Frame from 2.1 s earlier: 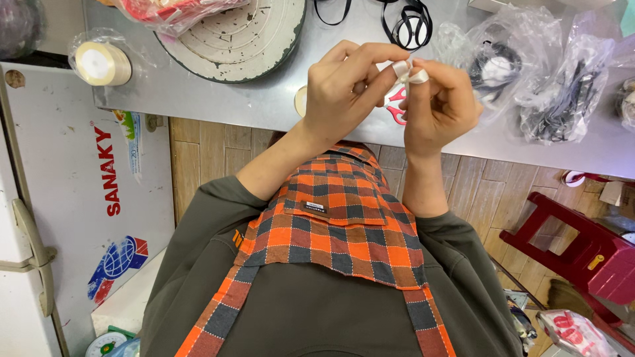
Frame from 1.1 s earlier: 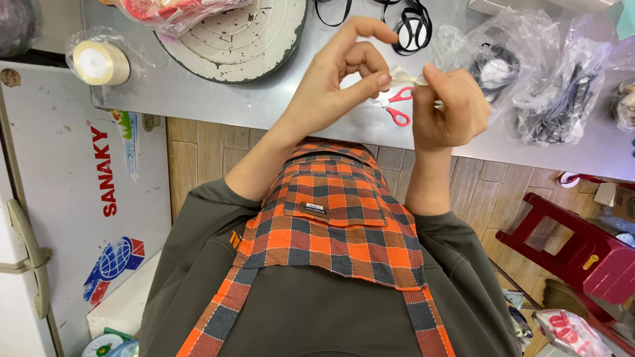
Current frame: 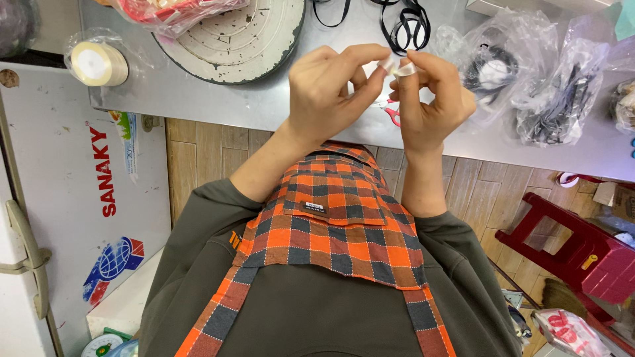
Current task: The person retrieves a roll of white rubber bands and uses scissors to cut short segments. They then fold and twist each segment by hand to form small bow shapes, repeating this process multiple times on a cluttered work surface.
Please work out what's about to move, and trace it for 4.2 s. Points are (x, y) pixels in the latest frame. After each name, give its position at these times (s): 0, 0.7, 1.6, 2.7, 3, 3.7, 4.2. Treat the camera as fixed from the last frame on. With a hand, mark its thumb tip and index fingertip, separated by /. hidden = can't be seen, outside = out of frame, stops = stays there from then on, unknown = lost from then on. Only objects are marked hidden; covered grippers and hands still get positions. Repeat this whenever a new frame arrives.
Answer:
white ribbon bow: (397, 67) (394, 77) (394, 85) (410, 61) (409, 55) (378, 14) (378, 15)
left hand: (380, 67)/(381, 57) (381, 79)/(378, 77) (374, 79)/(362, 63) (389, 108)/(386, 62) (390, 99)/(379, 66) (376, 67)/(381, 48) (380, 65)/(383, 47)
right hand: (405, 61)/(412, 54) (402, 63)/(411, 64) (413, 84)/(437, 96) (413, 65)/(423, 69) (418, 61)/(428, 56) (404, 123)/(403, 103) (393, 137)/(404, 114)

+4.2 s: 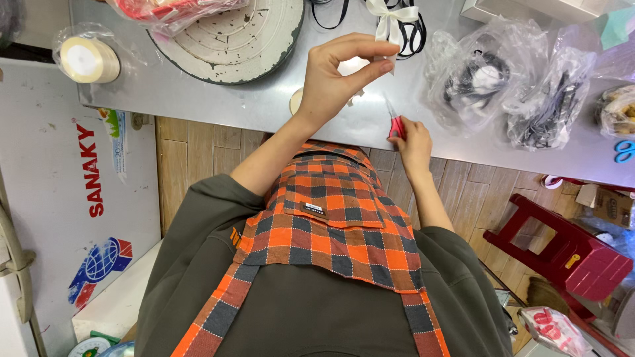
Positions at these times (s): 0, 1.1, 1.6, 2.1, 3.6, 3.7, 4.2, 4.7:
pink-handled scissors: (395, 122) (412, 116) (411, 119) (405, 110) (397, 110) stops
white ribbon bow: (390, 18) (409, 44) (406, 49) (240, 24) hidden hidden hidden hidden
white ribbon strip: hidden hidden hidden (277, 100) (439, 113) (422, 120) (385, 100) (456, 102)
left hand: (389, 68)/(394, 50) (388, 99)/(400, 76) (388, 105)/(401, 77) (247, 3)/outside (367, 103)/(378, 120) (370, 108)/(367, 125) (368, 84)/(352, 97) (398, 110)/(393, 110)
right hand: (391, 139)/(402, 117) (413, 143)/(408, 114) (412, 145)/(410, 119) (403, 131)/(404, 103) (421, 116)/(424, 105) (435, 117)/(443, 94) (414, 112)/(408, 115) (519, 104)/(486, 113)

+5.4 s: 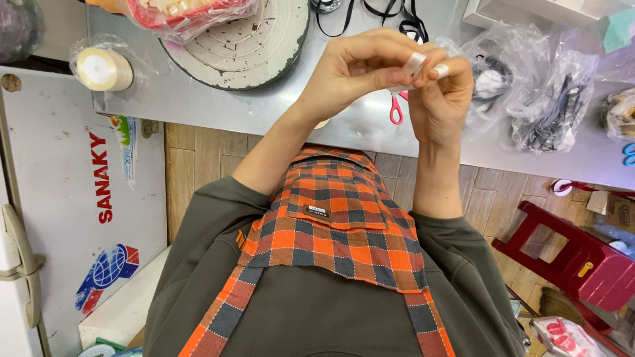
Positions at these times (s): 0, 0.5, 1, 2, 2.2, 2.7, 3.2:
white ribbon strip: (422, 66) (426, 72) (415, 78) (405, 79) (399, 87) (413, 77) (406, 68)
left hand: (398, 79)/(410, 65) (405, 79)/(416, 65) (405, 84)/(413, 71) (396, 80)/(383, 56) (392, 73)/(378, 53) (404, 81)/(412, 64) (391, 63)/(389, 31)
right hand: (428, 86)/(432, 79) (439, 72)/(431, 70) (415, 73)/(409, 69) (416, 81)/(410, 76) (412, 93)/(410, 85) (413, 76)/(427, 75) (431, 80)/(439, 78)

